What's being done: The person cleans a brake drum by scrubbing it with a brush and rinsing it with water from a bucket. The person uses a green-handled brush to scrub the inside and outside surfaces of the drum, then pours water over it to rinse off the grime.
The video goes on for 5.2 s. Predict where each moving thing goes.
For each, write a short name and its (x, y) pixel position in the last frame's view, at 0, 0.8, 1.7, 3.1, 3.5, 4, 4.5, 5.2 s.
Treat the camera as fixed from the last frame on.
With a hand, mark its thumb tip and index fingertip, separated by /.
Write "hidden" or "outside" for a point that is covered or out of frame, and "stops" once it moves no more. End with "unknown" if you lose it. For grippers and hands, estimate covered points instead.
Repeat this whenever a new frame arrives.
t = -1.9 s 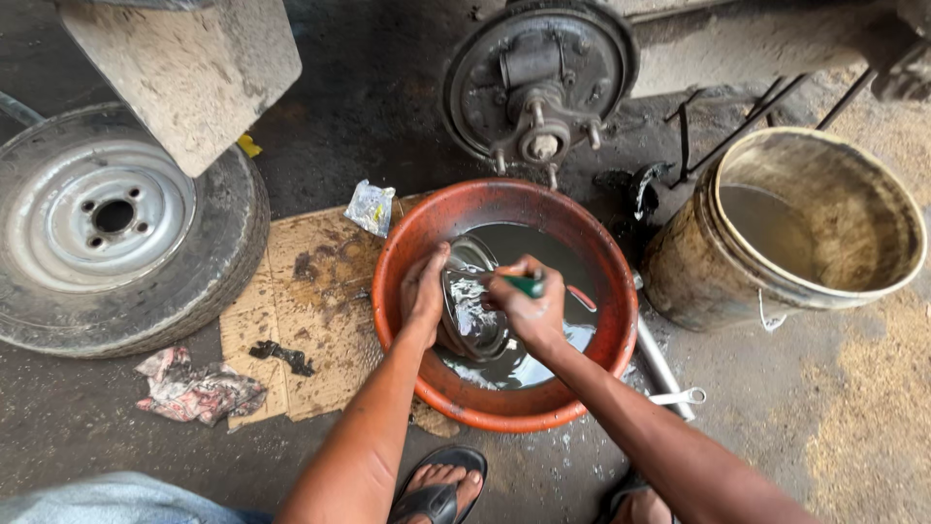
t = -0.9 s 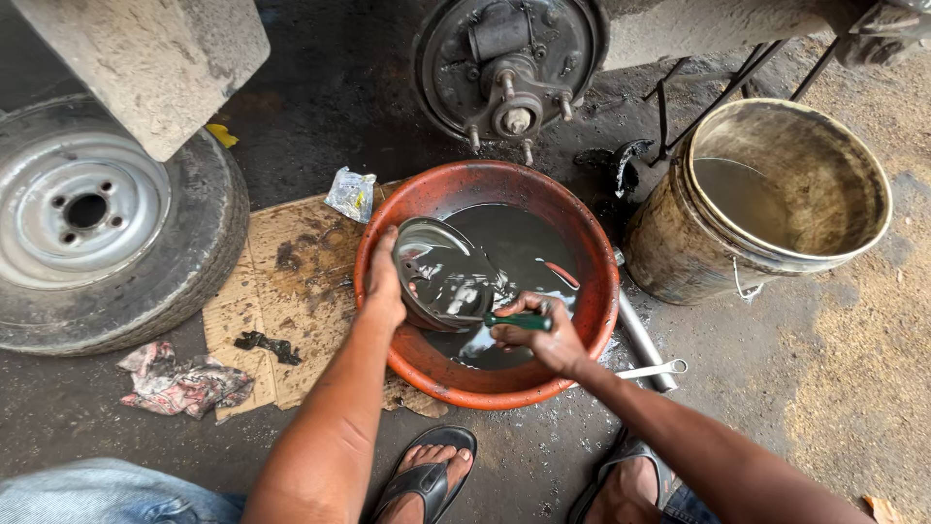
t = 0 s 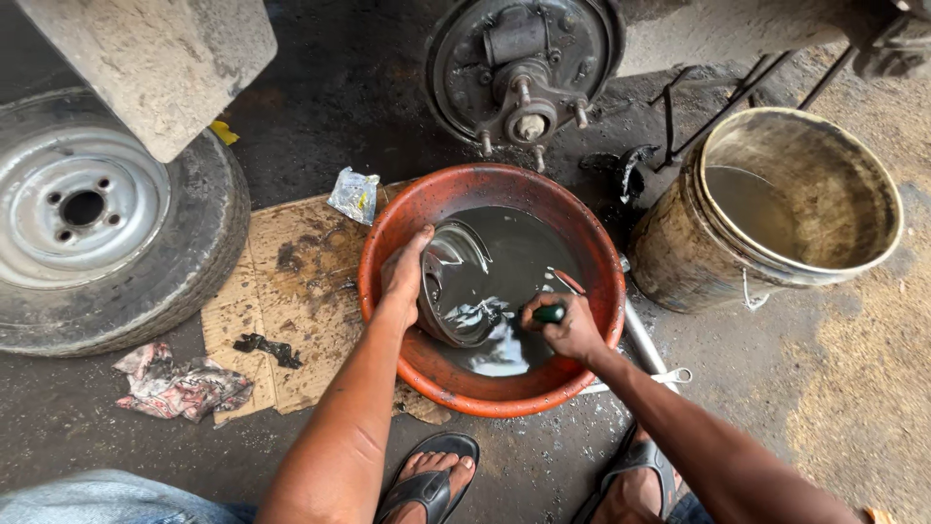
green-handled brush: (538, 314) (504, 338) (545, 235) hidden hidden hidden hidden hidden
dark scrubbing pad: hidden hidden hidden (514, 296) (493, 291) (477, 342) (466, 341) (490, 338)
left hand: (429, 229)/(431, 240) (434, 229)/(433, 239) (446, 233)/(438, 240) (436, 230)/(431, 236) (437, 231)/(437, 235) (441, 233)/(441, 239) (460, 233)/(437, 242) (456, 233)/(444, 243)
right hand: (551, 327)/(525, 323) (513, 337)/(495, 333) (536, 219)/(536, 239) (519, 322)/(525, 308) (513, 325)/(513, 320) (488, 346)/(474, 331) (468, 354)/(464, 327) (499, 347)/(484, 334)

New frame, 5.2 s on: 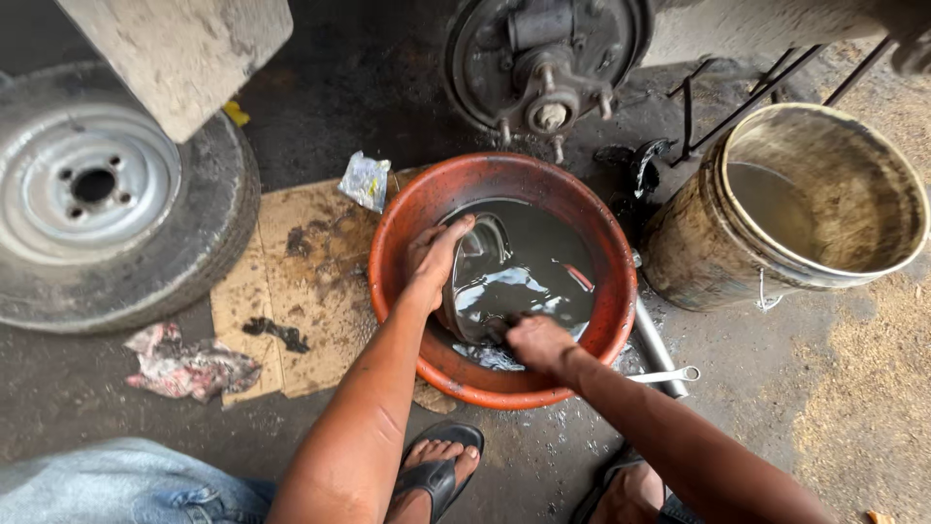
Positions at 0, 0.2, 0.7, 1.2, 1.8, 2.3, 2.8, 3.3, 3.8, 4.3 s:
dark scrubbing pad: (499, 329) (534, 280) (529, 256) (483, 223) (511, 252) (542, 271) (466, 227) (492, 330) (494, 323) (498, 315)
left hand: (472, 222)/(458, 231) (466, 225)/(454, 231) (458, 220)/(455, 225) (456, 218)/(448, 226) (463, 219)/(450, 224) (458, 220)/(459, 225) (443, 201)/(445, 212) (466, 215)/(453, 222) (467, 211)/(458, 219) (469, 215)/(461, 220)
right hand: (508, 338)/(493, 324) (552, 302)/(551, 304) (527, 268)/(538, 259) (492, 220)/(492, 209) (510, 259)/(519, 258) (532, 279)/(552, 280) (460, 227)/(460, 233) (507, 345)/(491, 321) (512, 333)/(492, 316) (519, 320)/(502, 310)

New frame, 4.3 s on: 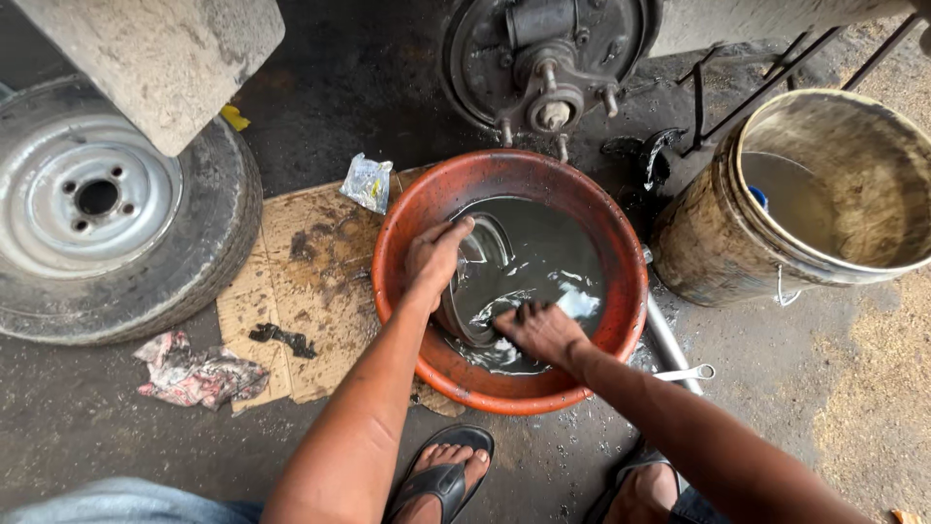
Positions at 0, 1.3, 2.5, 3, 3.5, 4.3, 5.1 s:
dark scrubbing pad: (503, 322) (501, 228) (484, 236) (455, 252) (462, 259) (474, 340) (523, 290)
left hand: (469, 223)/(462, 227) (474, 235)/(463, 223) (457, 215)/(465, 227) (429, 214)/(433, 226) (439, 219)/(449, 229) (446, 227)/(451, 231) (464, 236)/(454, 228)
right hand: (525, 326)/(508, 316) (512, 242)/(509, 209) (496, 241)/(492, 217) (457, 253)/(450, 268) (470, 264)/(468, 277) (504, 358)/(472, 327) (535, 307)/(549, 304)

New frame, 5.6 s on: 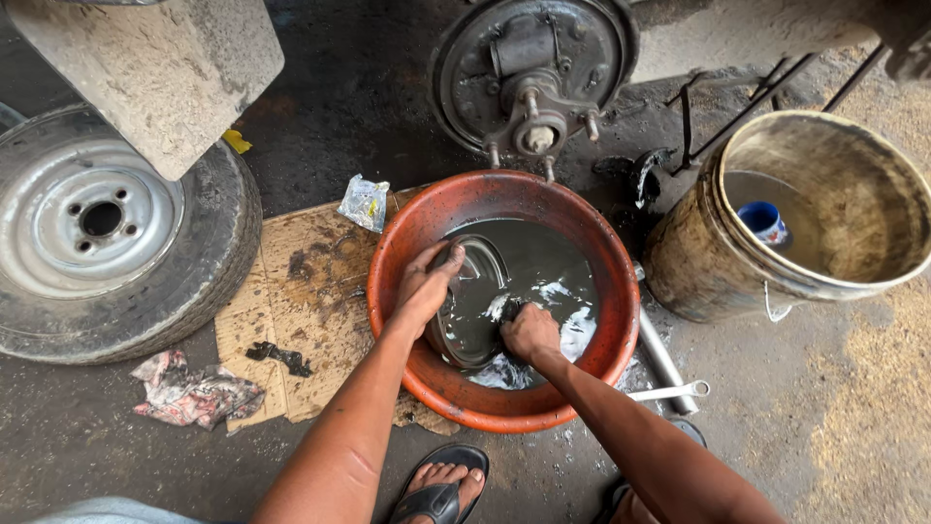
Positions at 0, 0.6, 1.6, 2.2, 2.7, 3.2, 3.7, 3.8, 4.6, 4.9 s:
dark scrubbing pad: (511, 313) (483, 249) (490, 251) (491, 240) (482, 246) (463, 256) (532, 253) (546, 300) (505, 253) (506, 249)
right hand: (508, 325)/(525, 326) (495, 261)/(490, 239) (503, 259)/(501, 253) (493, 244)/(495, 250) (488, 250)/(483, 258) (463, 254)/(469, 271) (530, 265)/(547, 268) (550, 308)/(561, 305) (516, 259)/(515, 248) (513, 260)/(519, 249)

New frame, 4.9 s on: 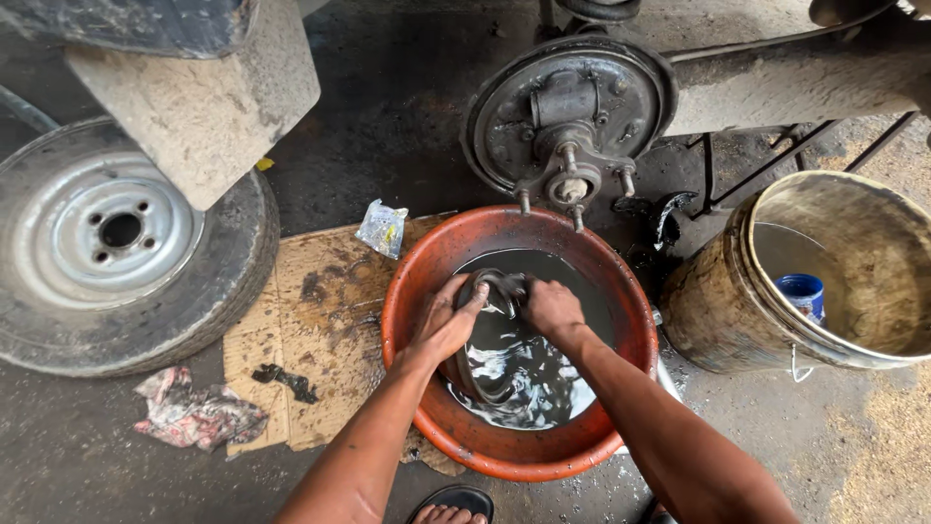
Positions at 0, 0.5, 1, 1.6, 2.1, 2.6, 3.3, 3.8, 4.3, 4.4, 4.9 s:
metal brake drum: (480, 338) (479, 340) (480, 344) (475, 341) (541, 318) (570, 342) (522, 361) (515, 346) (516, 346) (524, 345) (527, 350)
dark scrubbing pad: (516, 288) (518, 293) (526, 317) (587, 360) hidden hidden hidden hidden hidden hidden hidden
blue plastic mug: (799, 297) (799, 297) (799, 297) (799, 297) (799, 297) (799, 297) (799, 297) (785, 279) (771, 260) (768, 256) (778, 282)
left hand: (484, 287)/(470, 276) (487, 289)/(476, 279) (492, 292)/(477, 279) (487, 334)/(444, 296) (543, 370)/(540, 244) (568, 410)/(607, 280) (540, 377)/(553, 269) (515, 332)/(509, 252) (525, 336)/(517, 264) (528, 336)/(522, 266) (507, 309)/(509, 267)
right hand: (524, 301)/(530, 288) (529, 303)/(532, 290) (530, 334)/(540, 329) (592, 371)/(603, 358) (568, 328)/(584, 278) (623, 304)/(610, 261) (784, 269)/(794, 261) (776, 301)/(759, 287) (765, 272)/(780, 274) (777, 250)/(810, 269) (832, 246)/(790, 235)

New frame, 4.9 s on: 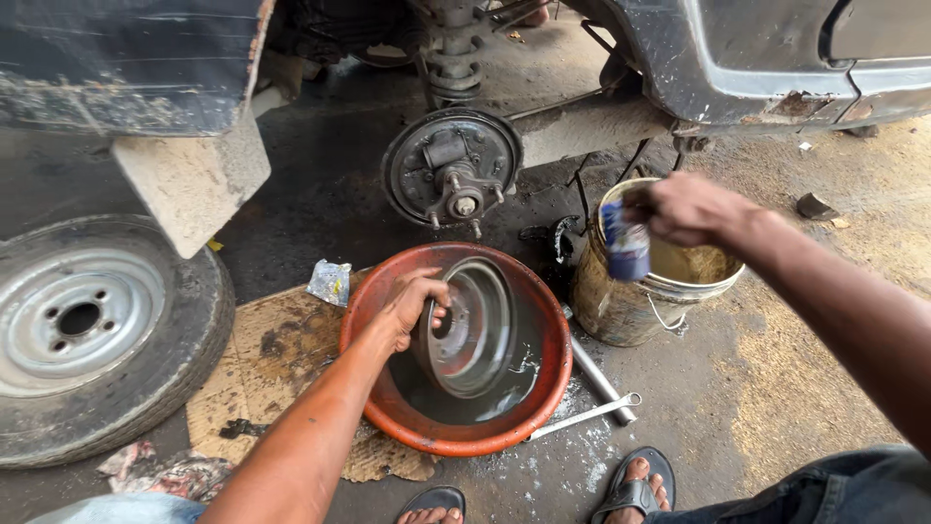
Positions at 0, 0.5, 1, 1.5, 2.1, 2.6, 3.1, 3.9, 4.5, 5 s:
metal brake drum: (468, 326) (492, 332) (482, 322) (477, 309) (485, 322) (475, 314) (463, 308) (464, 295) (462, 314) (486, 335)
blue plastic mug: (626, 240) (543, 294) (565, 287) (561, 286) (512, 294) (530, 323) (596, 293) (626, 273) (672, 266) hidden
left hand: (446, 292)/(446, 268) (453, 300)/(460, 305) (451, 294)/(458, 276) (445, 291)/(450, 262) (443, 294)/(451, 282) (439, 287)/(446, 282) (483, 316)/(469, 256) (477, 314)/(473, 248) (417, 285)/(444, 259) (437, 297)/(473, 298)
right hand: (647, 209)/(627, 210) (494, 260)/(520, 262) (524, 250)/(545, 245) (519, 253)/(544, 254) (443, 293)/(470, 266) (466, 332)/(482, 307) (545, 295)/(566, 270) (597, 261)/(605, 245) (672, 263)/(678, 264) (644, 271)/(645, 281)

